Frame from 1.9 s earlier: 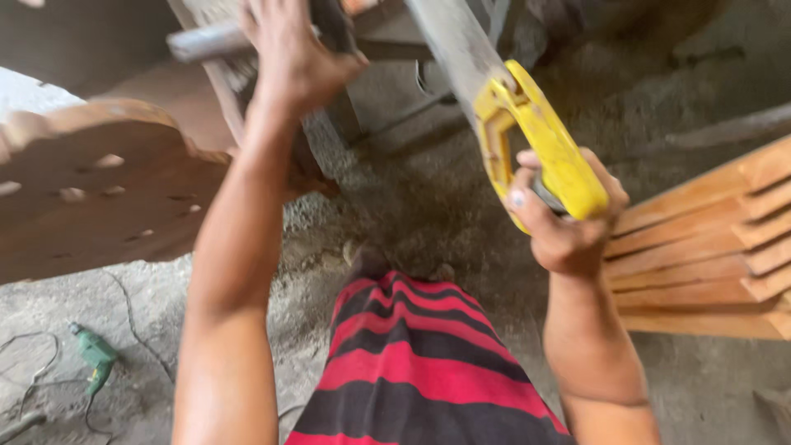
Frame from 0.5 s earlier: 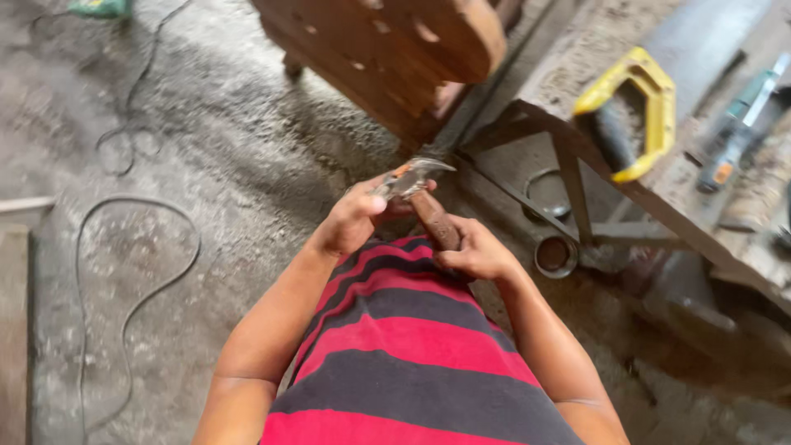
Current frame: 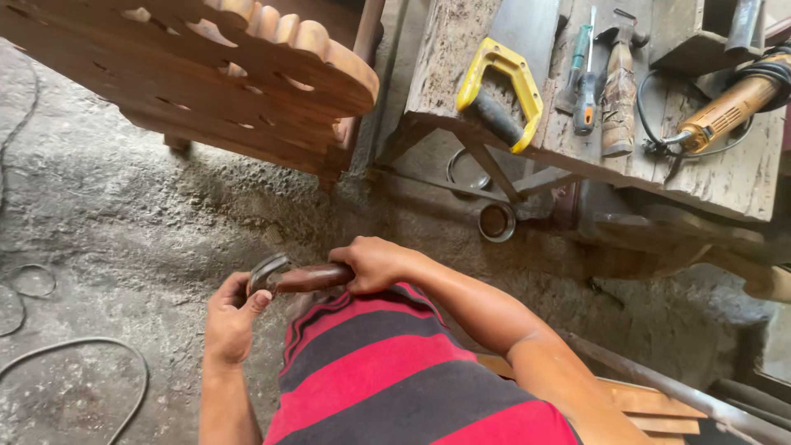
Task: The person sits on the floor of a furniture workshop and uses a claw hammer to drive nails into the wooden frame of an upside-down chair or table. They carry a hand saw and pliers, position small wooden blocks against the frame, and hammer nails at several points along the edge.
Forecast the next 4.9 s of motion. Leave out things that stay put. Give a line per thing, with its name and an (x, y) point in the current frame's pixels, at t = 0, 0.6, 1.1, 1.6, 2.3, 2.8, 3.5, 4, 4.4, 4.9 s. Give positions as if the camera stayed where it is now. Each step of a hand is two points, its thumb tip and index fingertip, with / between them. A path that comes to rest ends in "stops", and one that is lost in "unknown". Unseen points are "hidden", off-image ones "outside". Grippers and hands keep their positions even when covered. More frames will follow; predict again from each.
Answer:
claw hammer with brown wooden handle: (303, 277) (354, 249) (399, 236) (343, 236) (327, 284) (705, 219) (785, 14) (693, 29) (692, 37) (448, 94)
claw hammer with dark metal handle: (744, 25) (744, 25) (744, 25) (744, 25) (744, 25) (744, 25) outside (500, 29) (467, 150) (392, 241)
wooden nail box with compartments: (704, 31) (704, 31) (704, 31) (704, 31) (704, 31) (704, 31) (704, 31) outside outside (611, 12)
hammer with worn wrapped handle: (619, 87) (619, 87) (631, 64) (622, 49) (609, 27) stops
left hand: (273, 292)/(268, 274) (316, 251)/(307, 244) (364, 249)/(355, 253) (316, 266)/(309, 266) (302, 314)/(292, 271) (697, 69)/(706, 19) outside (504, 62)/outside (481, 185)/(445, 126) (412, 296)/(374, 245)
right hand: (349, 291)/(342, 276) (460, 204)/(462, 181) (623, 87)/(656, 45) (350, 120)/(336, 60) (355, 305)/(352, 285) (647, 232)/(664, 216) (727, 47)/(746, 42) (672, 18)/outside (670, 4)/outside (541, 41)/(546, 28)

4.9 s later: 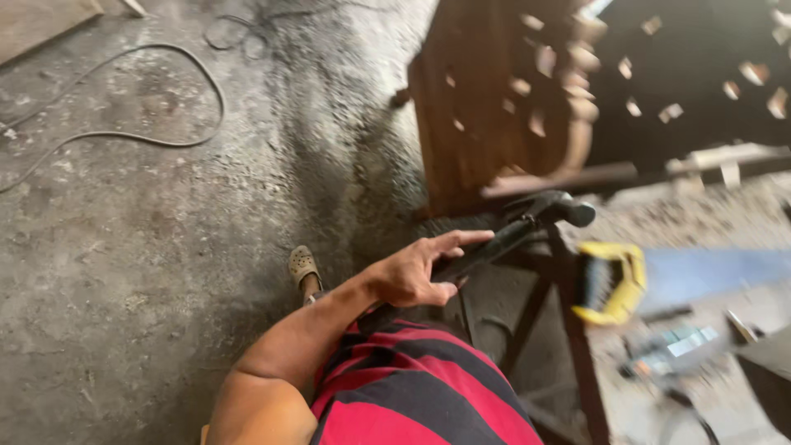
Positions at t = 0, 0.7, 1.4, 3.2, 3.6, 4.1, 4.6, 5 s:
claw hammer with brown wooden handle: (594, 272) (384, 26) outside hidden hidden outside outside outside
claw hammer with dark metal handle: (494, 247) (145, 132) outside outside outside outside outside hidden
wooden nail box with compartments: (769, 377) (359, 39) outside hidden outside outside outside outside
left hand: (447, 290)/(489, 232) (153, 136)/(145, 112) outside outside outside outside outside outside
right hand: (685, 337)/(698, 337) (362, 54)/(370, 52) outside unknown

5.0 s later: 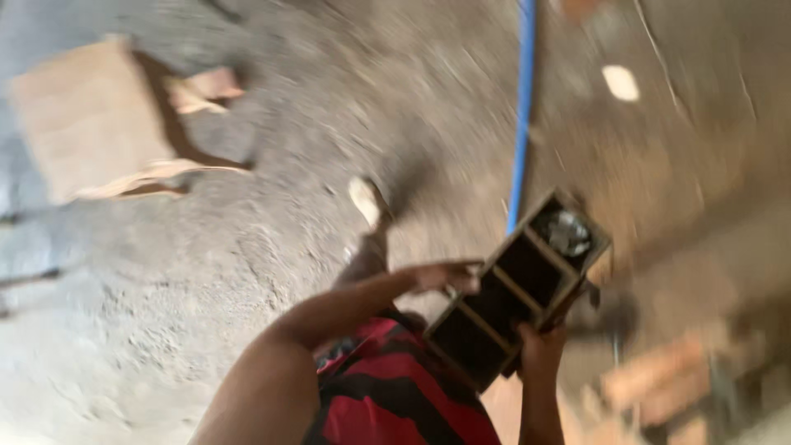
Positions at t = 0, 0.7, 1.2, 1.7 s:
claw hammer with brown wooden handle: (566, 307) (299, 0) outside outside
wooden nail box with compartments: (519, 288) (295, 48) (270, 45) (271, 66)
left hand: (477, 276)/(483, 251) (295, 75)/(290, 67) (276, 70)/(262, 63) (263, 88)/(262, 86)
right hand: (515, 327)/(535, 301) (306, 29)/(297, 12) outside outside

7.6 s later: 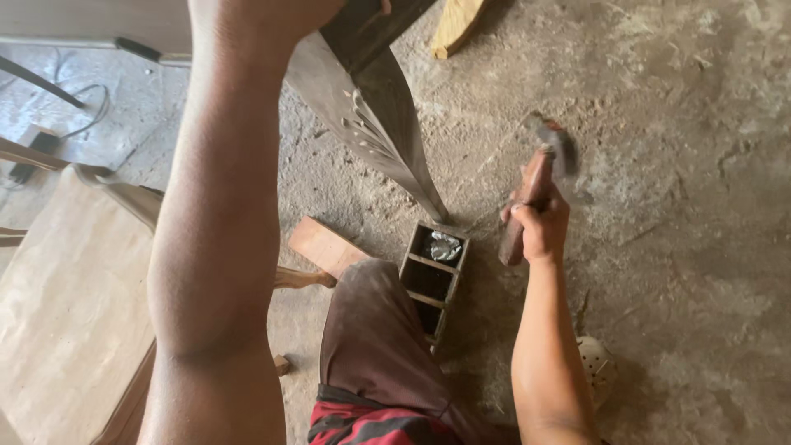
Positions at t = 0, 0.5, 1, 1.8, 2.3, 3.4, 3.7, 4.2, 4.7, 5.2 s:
claw hammer with brown wooden handle: (534, 185) (463, 71) (437, 59) (439, 65) (435, 74) (446, 53) (446, 47) (443, 47) (445, 45) (520, 42)
right hand: (509, 219)/(514, 187) (431, 112)/(483, 68) (404, 96)/(448, 46) (407, 101)/(460, 44) (406, 101)/(453, 48) (415, 88)/(475, 22) (415, 87)/(476, 20) (417, 93)/(469, 34) (422, 92)/(467, 49) (472, 78)/(541, 18)

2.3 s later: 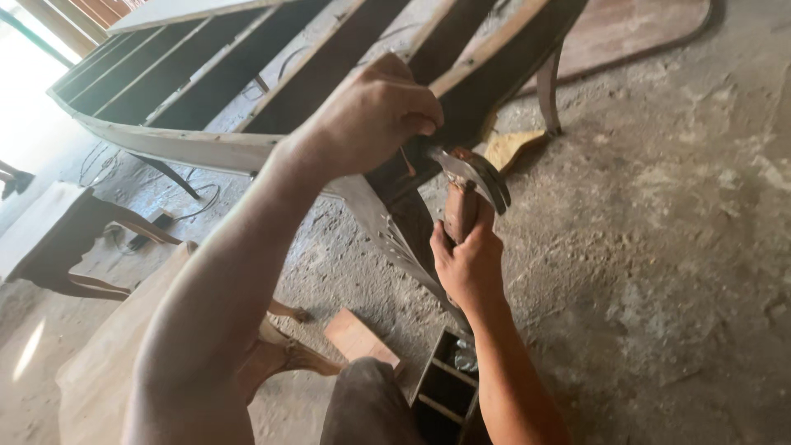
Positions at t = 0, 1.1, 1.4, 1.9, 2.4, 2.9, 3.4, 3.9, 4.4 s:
claw hammer with brown wooden handle: (461, 208) (469, 195) (469, 192) (467, 191) (468, 190) (518, 194) (500, 185) (522, 188) (515, 191)
left hand: (432, 125)/(436, 117) (435, 111)/(443, 114) (425, 108)/(436, 112) (426, 108)/(435, 113) (429, 113)/(437, 118) (421, 115)/(436, 122) (416, 117)/(435, 122) (427, 115)/(443, 118) (433, 116)/(441, 118)
right hand: (438, 224)/(475, 192) (445, 216)/(491, 177) (446, 215)/(491, 176) (446, 219)/(486, 185) (449, 220)/(485, 194) (483, 214)/(532, 181) (482, 212)/(525, 180) (487, 210)/(534, 178) (480, 207)/(524, 171)

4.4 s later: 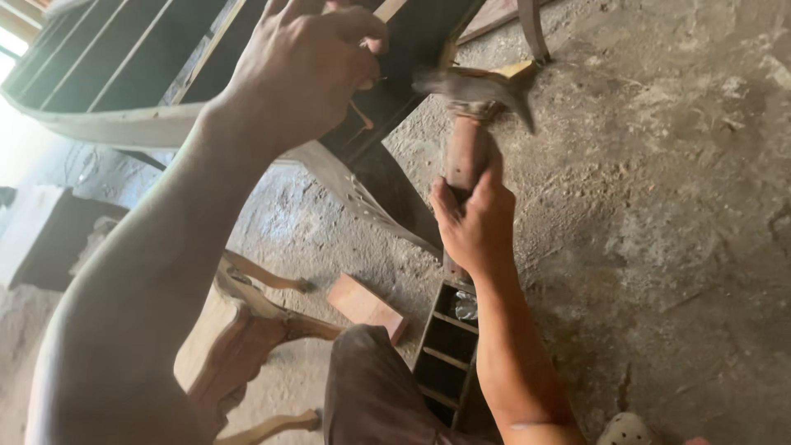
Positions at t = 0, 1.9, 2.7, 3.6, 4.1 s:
claw hammer with brown wooden handle: (467, 155) (431, 205) (456, 199) (455, 155) (486, 137)
left hand: (358, 81)/(368, 82) (361, 92)/outside (362, 158)/(301, 73) (360, 155)/(291, 83) (363, 156)/(292, 83)
right hand: (432, 176)/(474, 131) (410, 223)/(414, 204) (426, 220)/(447, 187) (441, 184)/(497, 136) (452, 182)/(503, 139)

